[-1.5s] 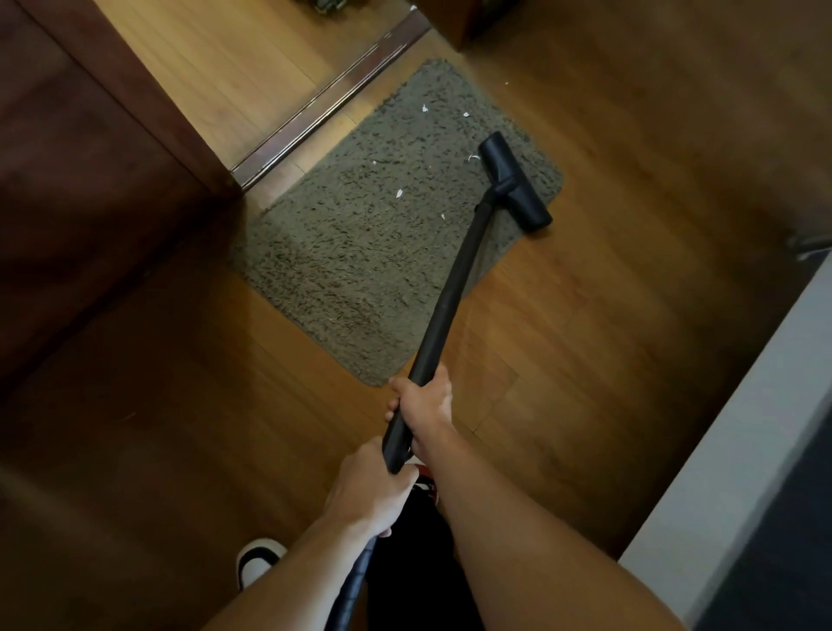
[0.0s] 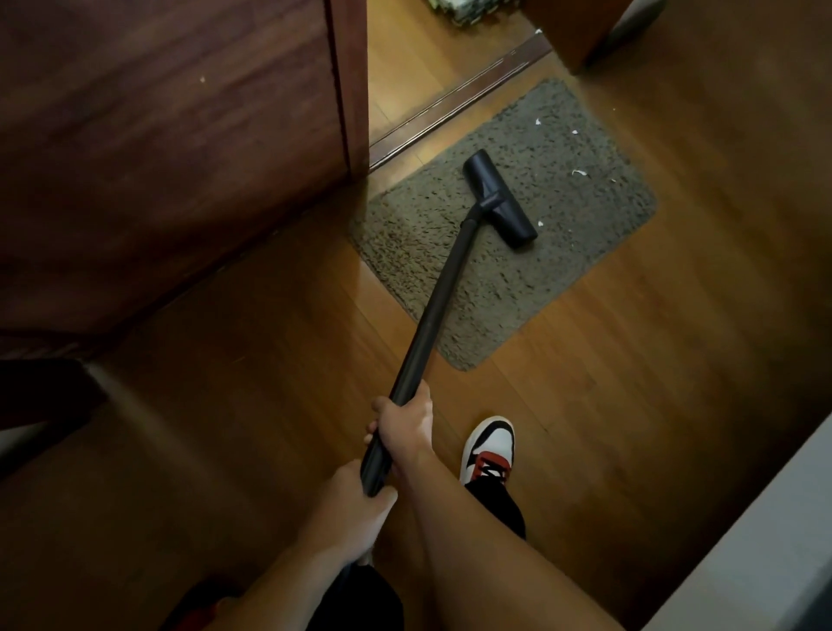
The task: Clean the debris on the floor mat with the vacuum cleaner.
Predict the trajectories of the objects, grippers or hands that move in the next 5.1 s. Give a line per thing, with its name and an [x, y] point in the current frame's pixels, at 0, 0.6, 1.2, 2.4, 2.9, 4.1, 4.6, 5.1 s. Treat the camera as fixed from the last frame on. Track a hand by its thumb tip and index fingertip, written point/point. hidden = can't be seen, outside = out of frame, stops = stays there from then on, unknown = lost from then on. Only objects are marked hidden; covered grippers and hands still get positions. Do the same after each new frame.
black vacuum wand with floor nozzle: [434, 312] [510, 226] [472, 248] [442, 319] [519, 248] [445, 350] [449, 363] [508, 304]
left hand: [390, 493]/[382, 496] [489, 371]/[486, 372] [455, 395]/[451, 400] [408, 483]/[400, 490] [492, 386]/[486, 387] [385, 526]/[376, 532] [383, 540]/[378, 547] [447, 466]/[441, 470]
right hand: [378, 404]/[399, 382] [463, 308]/[476, 294] [428, 328]/[444, 311] [391, 395]/[411, 380] [472, 318]/[485, 305] [379, 429]/[401, 411] [385, 444]/[406, 425] [444, 385]/[457, 374]

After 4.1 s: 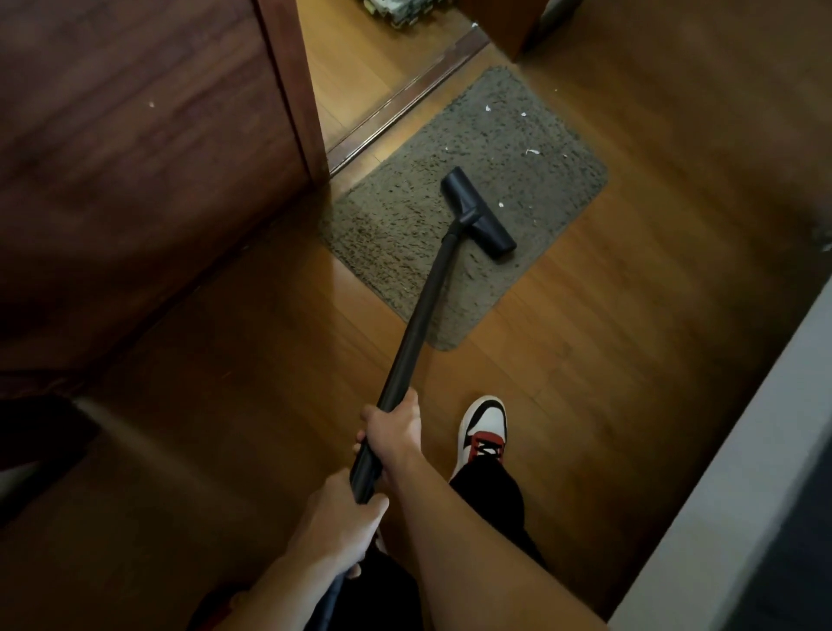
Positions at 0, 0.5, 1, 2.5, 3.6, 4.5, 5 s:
black vacuum wand with floor nozzle: [417, 330] [423, 342] [471, 281] [432, 337] [535, 251] [527, 211] [452, 255]
left hand: [381, 498]/[373, 505] [381, 512]/[377, 519] [432, 436]/[426, 440] [396, 528]/[386, 534] [525, 387]/[521, 395] [523, 337]/[513, 343] [443, 415]/[440, 416]
right hand: [365, 413]/[385, 394] [374, 426]/[391, 407] [422, 364]/[433, 353] [381, 434]/[398, 413] [494, 328]/[504, 319] [489, 283]/[498, 273] [413, 348]/[428, 329]

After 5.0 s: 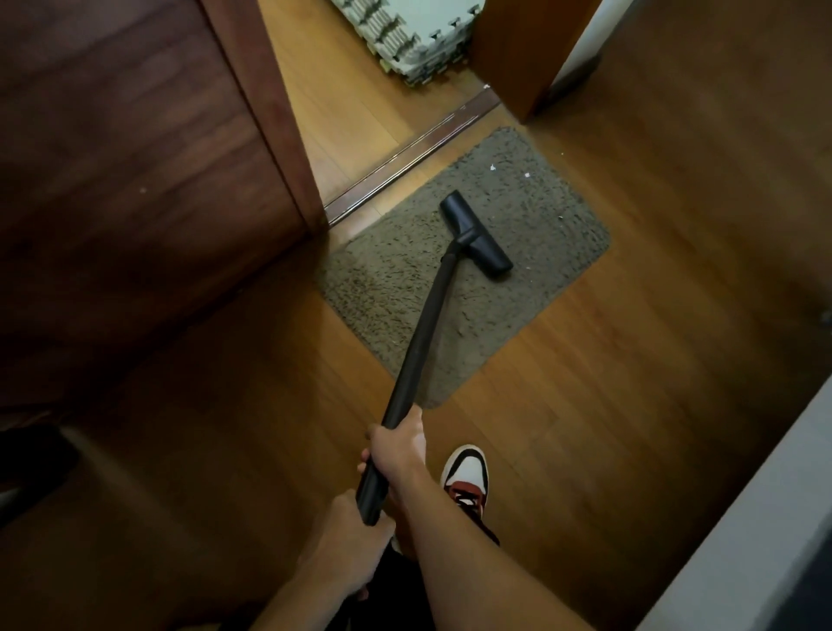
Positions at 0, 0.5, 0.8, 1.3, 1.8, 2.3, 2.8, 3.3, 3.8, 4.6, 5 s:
black vacuum wand with floor nozzle: [421, 342] [384, 337] [427, 294] [483, 239] [504, 245] [512, 228] [444, 300] [438, 314] [488, 243] [495, 239] [453, 311]
left hand: [388, 517]/[384, 518] [359, 513]/[356, 515] [419, 455]/[415, 455] [483, 378]/[477, 381] [502, 378]/[491, 382] [513, 352]/[502, 355] [423, 455]/[418, 457] [423, 477]/[417, 478] [486, 379]/[478, 381] [488, 371]/[476, 370] [423, 461]/[410, 460]
right hand: [374, 433]/[394, 410] [346, 427]/[363, 405] [396, 381]/[411, 358] [453, 315]/[463, 305] [469, 323]/[481, 310] [480, 301]/[490, 290] [405, 383]/[418, 367] [402, 400]/[421, 380] [457, 322]/[467, 310] [458, 315]/[470, 303] [405, 392]/[421, 377]

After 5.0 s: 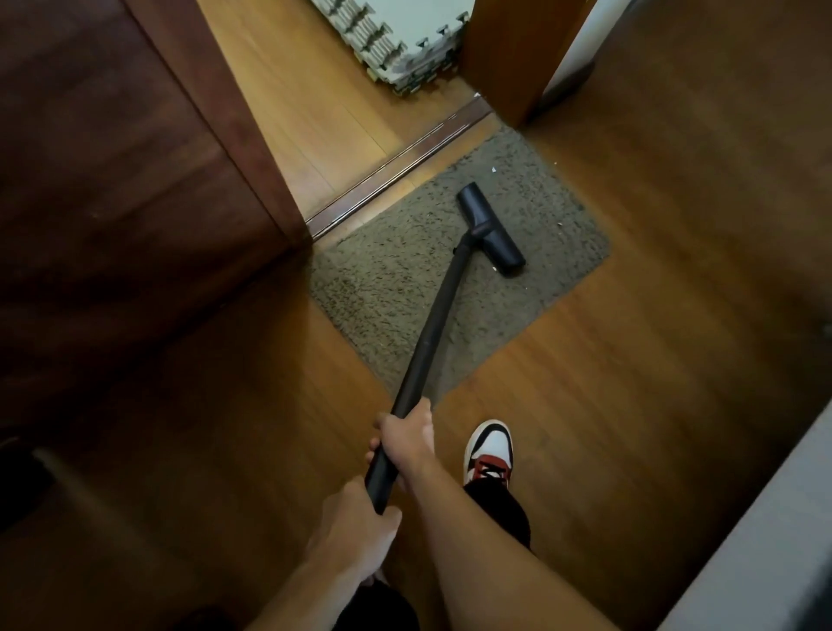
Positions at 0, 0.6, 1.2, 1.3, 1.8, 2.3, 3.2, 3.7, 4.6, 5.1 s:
black vacuum wand with floor nozzle: [430, 337] [423, 353] [476, 251] [485, 241] [475, 251] [444, 295] [514, 307] [527, 340] [557, 306] [453, 393]
left hand: [393, 503]/[380, 501] [394, 529]/[386, 530] [482, 393]/[470, 394] [489, 377]/[479, 378] [469, 389]/[456, 390] [427, 453]/[415, 453] [497, 464]/[484, 464] [490, 502]/[477, 497] [535, 447]/[520, 447] [397, 573]/[386, 576]
right hand: [379, 424]/[397, 406] [381, 443]/[403, 418] [448, 333]/[459, 319] [455, 322]/[467, 309] [441, 330]/[453, 317] [404, 382]/[419, 366] [467, 388]/[482, 376] [473, 420]/[486, 409] [509, 378]/[522, 369] [392, 474]/[412, 456]

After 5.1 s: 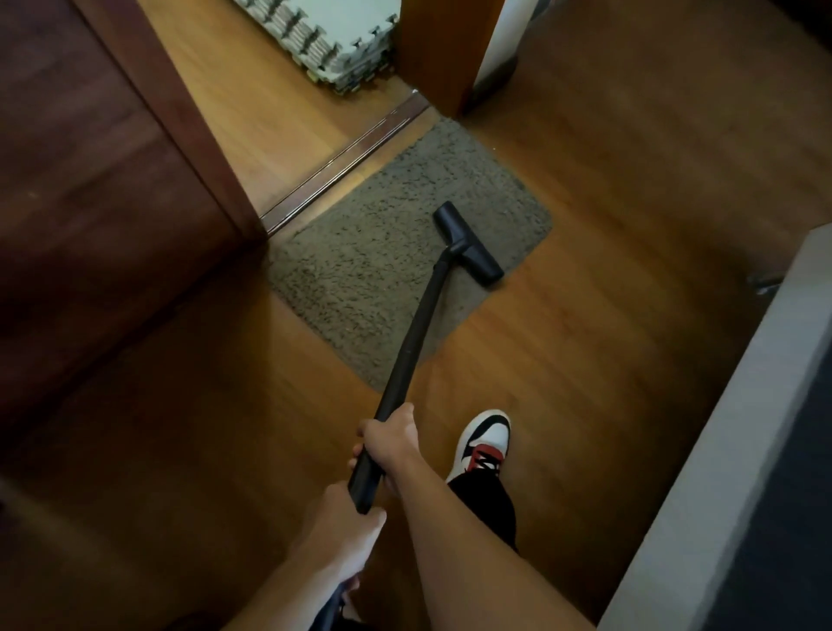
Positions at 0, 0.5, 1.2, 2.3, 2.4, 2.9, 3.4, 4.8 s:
black vacuum wand with floor nozzle: [412, 345] [361, 395] [448, 317] [346, 405] [341, 413] [396, 394] [487, 318] [240, 564]
left hand: [373, 514]/[362, 517] [323, 599]/[315, 604] [442, 471]/[434, 473] [307, 613]/[297, 617] [302, 627]/outside [370, 585]/[365, 584] [489, 449]/[478, 456] outside
right hand: [362, 430]/[380, 413] [317, 497]/[339, 472] [414, 402]/[427, 387] [297, 511]/[320, 485] [293, 521]/[316, 493] [357, 478]/[374, 461] [456, 387]/[465, 377] outside/[282, 589]

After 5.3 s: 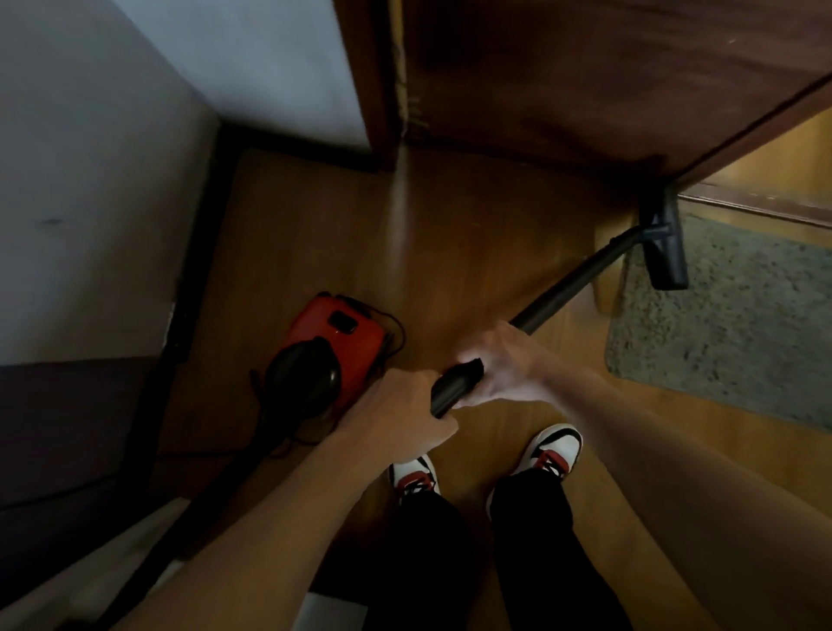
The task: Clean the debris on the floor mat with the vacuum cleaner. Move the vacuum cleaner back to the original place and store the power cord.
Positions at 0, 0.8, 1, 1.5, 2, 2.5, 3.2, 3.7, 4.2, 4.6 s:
black vacuum wand with floor nozzle: [536, 315] [359, 337] [319, 293] [296, 280] [292, 293] [296, 297] [46, 405] [19, 460] outside outside
left hand: [451, 417]/[438, 408] [357, 435]/[342, 408] [369, 380]/[345, 358] [367, 379]/[336, 344] [366, 389]/[335, 346] [345, 382]/[308, 343] outside outside outside outside
right hand: [451, 407]/[466, 387] [331, 385]/[325, 366] [299, 335]/[296, 313] [273, 308]/[281, 296] [270, 322]/[283, 310] [278, 328]/[280, 314] [74, 440]/[86, 419] [54, 473]/[60, 461] outside/[3, 466] outside

